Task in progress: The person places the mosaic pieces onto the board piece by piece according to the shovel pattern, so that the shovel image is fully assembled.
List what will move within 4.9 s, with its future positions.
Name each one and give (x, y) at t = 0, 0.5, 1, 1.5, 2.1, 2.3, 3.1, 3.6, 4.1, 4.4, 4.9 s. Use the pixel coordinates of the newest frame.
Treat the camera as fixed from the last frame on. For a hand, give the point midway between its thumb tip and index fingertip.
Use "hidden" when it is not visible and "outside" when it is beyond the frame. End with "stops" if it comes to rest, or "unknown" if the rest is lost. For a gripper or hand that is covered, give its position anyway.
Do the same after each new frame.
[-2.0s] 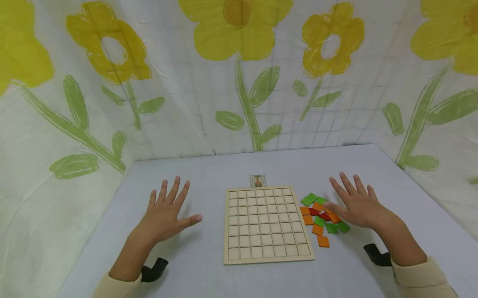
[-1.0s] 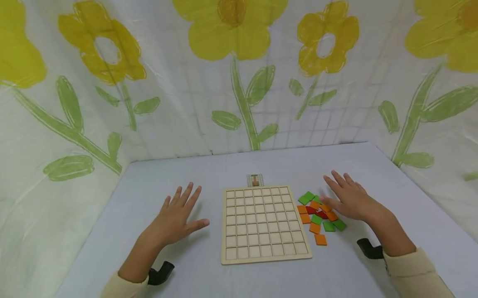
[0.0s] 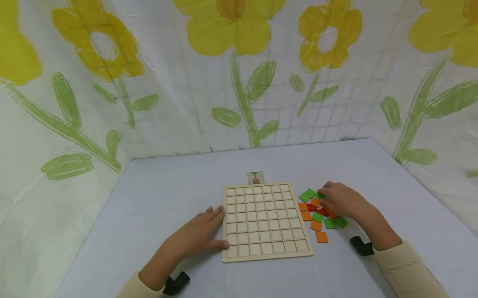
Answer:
green square tile: (319, 195) (319, 195) (319, 195) (315, 191) (302, 186) (297, 186) (279, 185) (270, 187) (267, 187) (265, 187) (258, 187)
right hand: (316, 200) (315, 201) (315, 199) (315, 189) (301, 184) (296, 183) (278, 182) (269, 184) (265, 184) (263, 183) (256, 184)

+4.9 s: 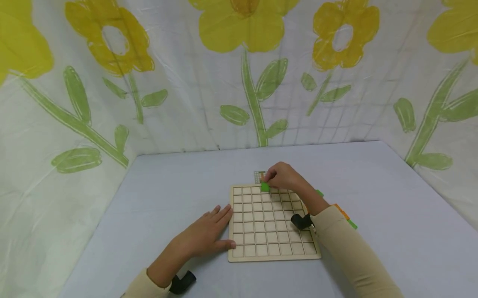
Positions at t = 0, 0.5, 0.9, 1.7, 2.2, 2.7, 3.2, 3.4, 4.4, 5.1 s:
green square tile: (265, 187) (257, 188) stops
right hand: (263, 184) (256, 184) (254, 186) (255, 187) (256, 189) (264, 186) (296, 187) (312, 190) (318, 196) (316, 190)

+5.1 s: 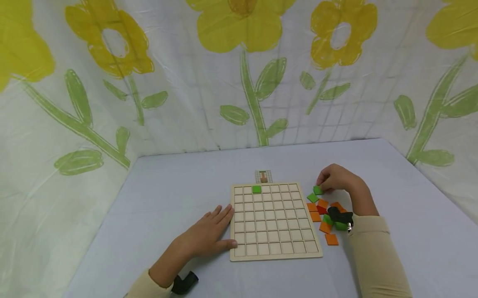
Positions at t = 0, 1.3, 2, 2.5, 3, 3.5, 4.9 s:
green square tile: (317, 190) (299, 184) (291, 183) (282, 185) (275, 186) (268, 187) (265, 189)
right hand: (317, 188) (299, 181) (291, 180) (282, 182) (274, 182) (268, 183) (263, 185)

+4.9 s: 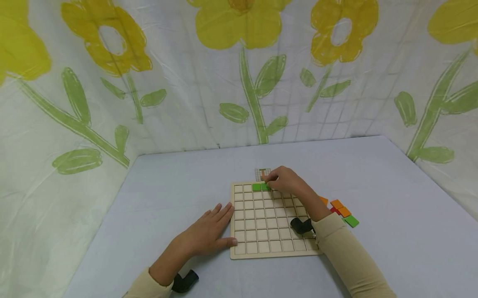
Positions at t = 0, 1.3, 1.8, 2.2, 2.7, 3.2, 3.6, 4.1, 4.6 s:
green square tile: (312, 196) (312, 196) (310, 196) (311, 194) (306, 185) (295, 182) (287, 183) (278, 184) (276, 184)
right hand: (264, 183) (310, 197) (305, 196) (306, 191) (304, 182) (294, 180) (286, 181) (278, 181) (275, 182)

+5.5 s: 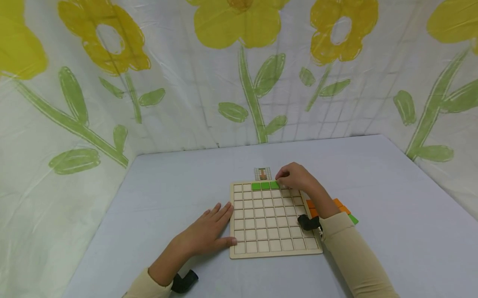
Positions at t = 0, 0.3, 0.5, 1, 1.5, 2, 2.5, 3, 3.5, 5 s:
orange square tile: (337, 202) (337, 202) (337, 202) (337, 202) (336, 202) (335, 202) (332, 200) (321, 197) (310, 196) (288, 192)
right hand: (274, 181) (276, 181) (285, 184) (316, 199) (333, 204) (333, 203) (331, 198) (319, 195) (308, 193) (287, 190)

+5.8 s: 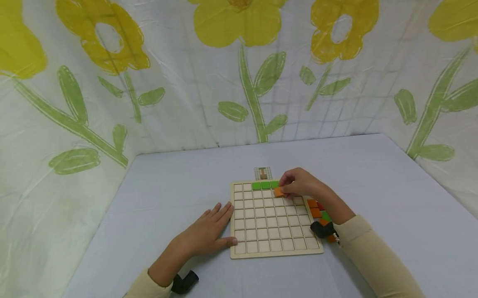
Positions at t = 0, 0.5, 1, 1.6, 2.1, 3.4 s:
orange square tile: (279, 192) (272, 191) (267, 192) stops
right hand: (278, 189) (270, 188) (267, 190) (281, 195) (314, 198) (315, 196)

